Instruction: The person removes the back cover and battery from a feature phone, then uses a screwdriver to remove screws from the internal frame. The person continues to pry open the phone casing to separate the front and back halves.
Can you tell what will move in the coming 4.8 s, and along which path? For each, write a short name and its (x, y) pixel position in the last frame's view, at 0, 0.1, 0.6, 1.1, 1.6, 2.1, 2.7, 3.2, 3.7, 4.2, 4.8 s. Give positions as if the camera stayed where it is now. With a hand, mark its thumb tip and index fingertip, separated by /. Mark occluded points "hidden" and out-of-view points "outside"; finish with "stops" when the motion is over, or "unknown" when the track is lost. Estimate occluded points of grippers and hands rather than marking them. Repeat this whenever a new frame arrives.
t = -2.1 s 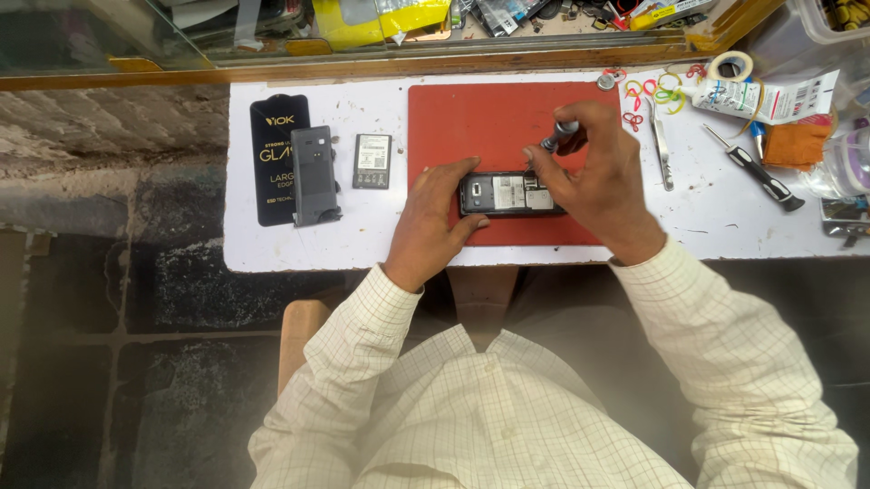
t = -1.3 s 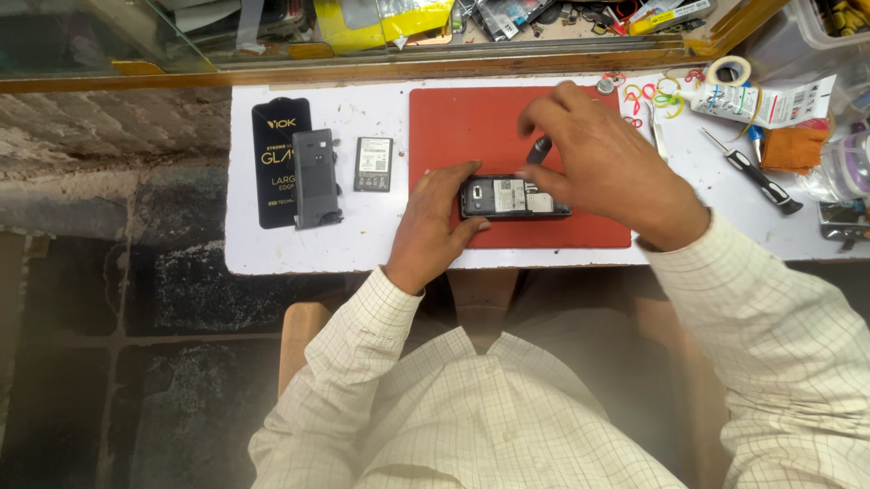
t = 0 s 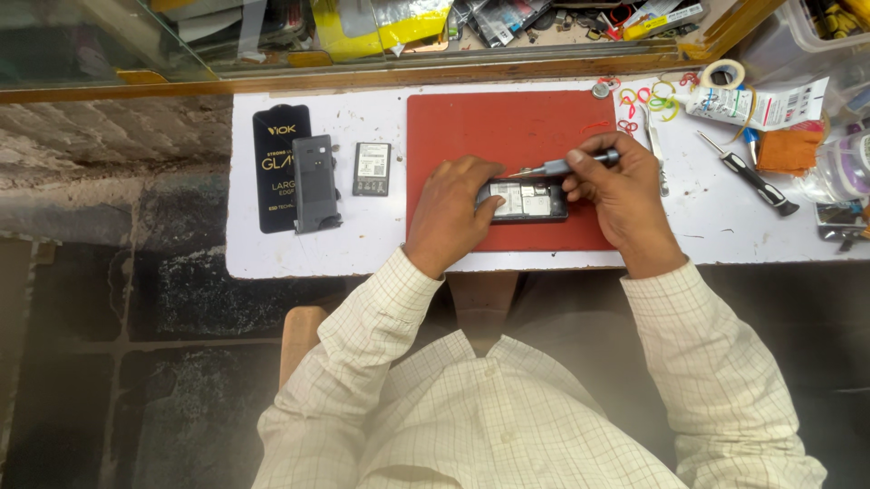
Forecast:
grey-blue precision screwdriver: (559, 167) (576, 161) (567, 175) (511, 174) (496, 170) (474, 148) (471, 156) (471, 160) (469, 159) (484, 168) (505, 166)
left hand: (501, 200)/(501, 171) (506, 194)/(506, 170) (474, 207)/(465, 165) (483, 232)/(461, 151) (485, 232)/(461, 149) (483, 229)/(452, 142) (482, 227)/(432, 132) (480, 228)/(430, 130) (481, 229)/(431, 131) (483, 230)/(434, 131) (484, 232)/(441, 134)
right hand: (577, 155)/(586, 148) (589, 152)/(597, 147) (569, 178)/(595, 149) (509, 183)/(526, 149) (492, 179)/(498, 152) (464, 154)/(470, 137) (458, 152)/(458, 129) (466, 154)/(466, 134) (463, 157)/(460, 137) (491, 176)/(481, 162) (509, 177)/(511, 154)

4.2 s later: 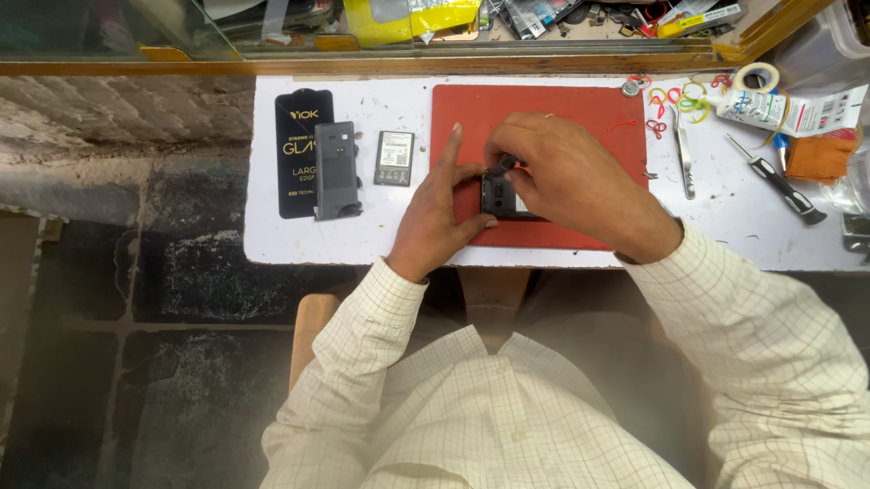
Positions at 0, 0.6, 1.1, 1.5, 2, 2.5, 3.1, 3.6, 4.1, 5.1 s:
grey-blue precision screwdriver: (504, 163) (525, 162) (529, 211) (520, 213) (493, 208) (494, 195) (495, 195) (490, 191) stops
left hand: (497, 226)/(454, 124) (498, 228)/(460, 127) (494, 228)/(467, 133) (494, 225)/(471, 137) (491, 222)/(472, 137) (492, 225)/(472, 135) (491, 221)/(472, 133) (485, 217)/(498, 177) (500, 204)/(498, 177) (490, 226)/(485, 154)
right hand: (511, 172)/(502, 157) (528, 173)/(532, 150) (532, 220)/(533, 198) (525, 226)/(523, 207) (500, 218)/(497, 201) (488, 211)/(500, 186) (489, 201)/(490, 190) (485, 193)/(487, 180) (471, 198)/(496, 181) (487, 201)/(482, 175)

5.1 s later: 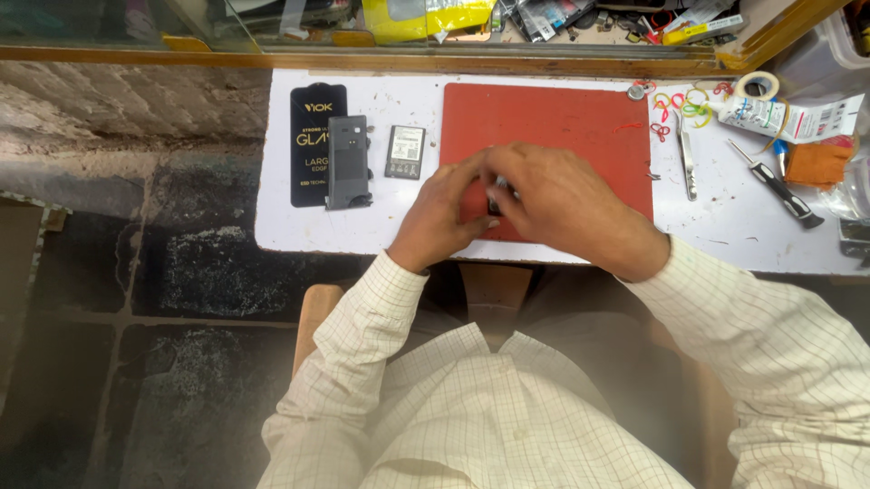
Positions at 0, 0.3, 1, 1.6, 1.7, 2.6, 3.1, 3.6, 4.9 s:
grey-blue precision screwdriver: (498, 186) (503, 189) (541, 193) (528, 211) (536, 206) (546, 194) (541, 168) (525, 164) (504, 162)
left hand: (493, 226)/(491, 155) (491, 224)/(490, 155) (487, 225)/(490, 158) (488, 223)/(488, 154) (489, 224)/(488, 154) (497, 227)/(489, 155) (501, 227)/(486, 144) (501, 226)/(487, 142) (497, 226)/(477, 131)
right hand: (492, 199)/(488, 173) (495, 201)/(492, 170) (544, 207)/(549, 191) (532, 201)/(531, 198) (536, 195)/(535, 196) (558, 178)/(552, 184) (542, 161)/(543, 156) (523, 157)/(526, 148) (521, 168)/(506, 159)

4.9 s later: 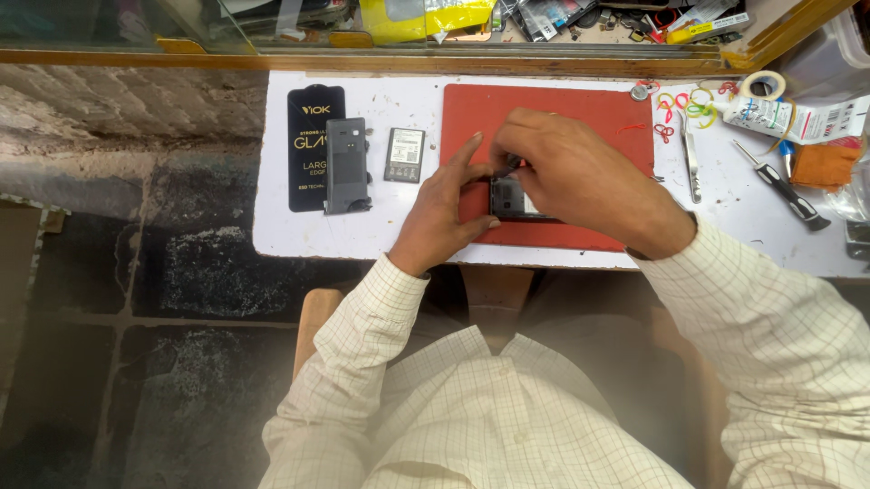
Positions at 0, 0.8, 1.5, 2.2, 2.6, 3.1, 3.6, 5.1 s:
black feature phone: (544, 197) (543, 198) (544, 197) (544, 199) (541, 198) (540, 196) (534, 193) (519, 159)
grey-blue precision screwdriver: (506, 163) (535, 163) (533, 175) (576, 149) (668, 165) (655, 185) (656, 186) (676, 189)
left hand: (499, 226)/(478, 131) (500, 229)/(473, 130) (501, 230)/(474, 131) (502, 231)/(474, 130) (511, 234)/(506, 141) (514, 227)/(500, 125) (507, 223)/(484, 120) (517, 206)/(498, 149)
right hand: (523, 169)/(507, 160) (542, 171)/(538, 153) (538, 192)/(535, 172) (583, 164)/(590, 141) (668, 174)/(682, 160) (654, 196)/(668, 183) (655, 195)/(668, 185) (663, 200)/(677, 193)

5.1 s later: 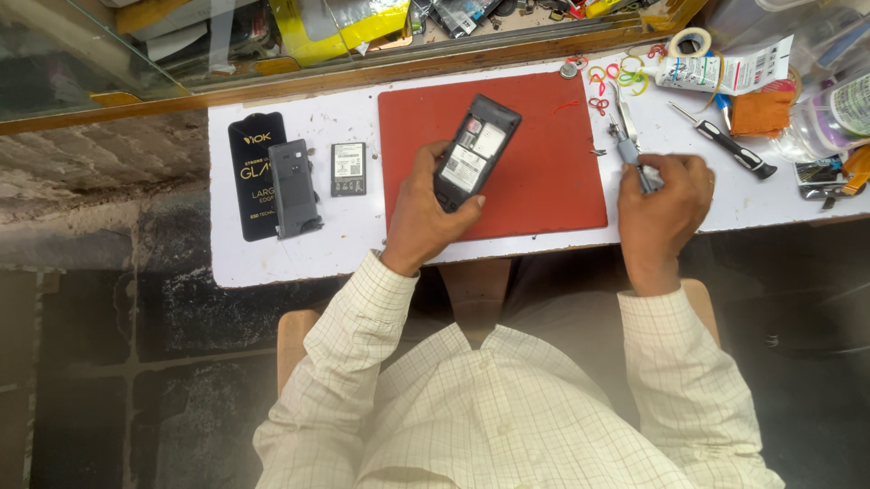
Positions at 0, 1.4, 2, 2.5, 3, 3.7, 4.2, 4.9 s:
black feature phone: (474, 152) (452, 145) (455, 153) (464, 167) stops
small thin metal pry tool: hidden (627, 207) (649, 217) (538, 176) (522, 161) (513, 162) stops
left hand: (480, 199)/(453, 146) (418, 129)/(465, 121) (398, 123)/(422, 109) (404, 129)/(419, 124) (407, 134)/(419, 125) (411, 136)/(420, 126) (409, 135)/(421, 129) (413, 133)/(431, 127)
right hand: (628, 170)/(640, 160) (621, 241)/(620, 210) (639, 216)/(650, 209) (535, 184)/(536, 163) (528, 159)/(527, 151) (519, 163)/(519, 158) stops

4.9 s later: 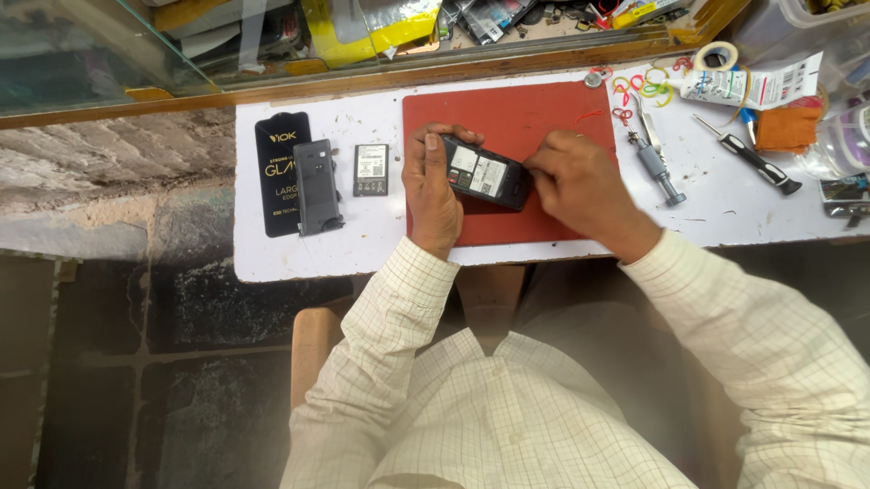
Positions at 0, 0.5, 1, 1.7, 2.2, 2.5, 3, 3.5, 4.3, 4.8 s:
black feature phone: (484, 173) (488, 179) (479, 183) (486, 161) (506, 155) (505, 157) (507, 157) (506, 157) (515, 163) (509, 158)
small thin metal pry tool: (526, 167) (534, 180) (525, 173) (553, 128) (525, 108) (512, 106) (511, 107) (513, 112) (517, 120) (538, 120)
left hand: (433, 137)/(451, 132) (428, 139)/(456, 137) (493, 205)/(453, 148) (511, 175)/(475, 150) (535, 146)/(508, 134) (533, 149)/(507, 138) (535, 149)/(509, 139) (530, 154)/(503, 138) (553, 161)/(495, 114) (544, 151)/(494, 115)
right hand: (538, 174)/(531, 168) (547, 182)/(541, 180) (538, 176)/(532, 171) (562, 137)/(561, 130) (535, 110)/(533, 99) (524, 112)/(521, 102) (524, 113)/(520, 104) (519, 130)/(520, 117) (533, 112)/(521, 106) (545, 124)/(541, 116)

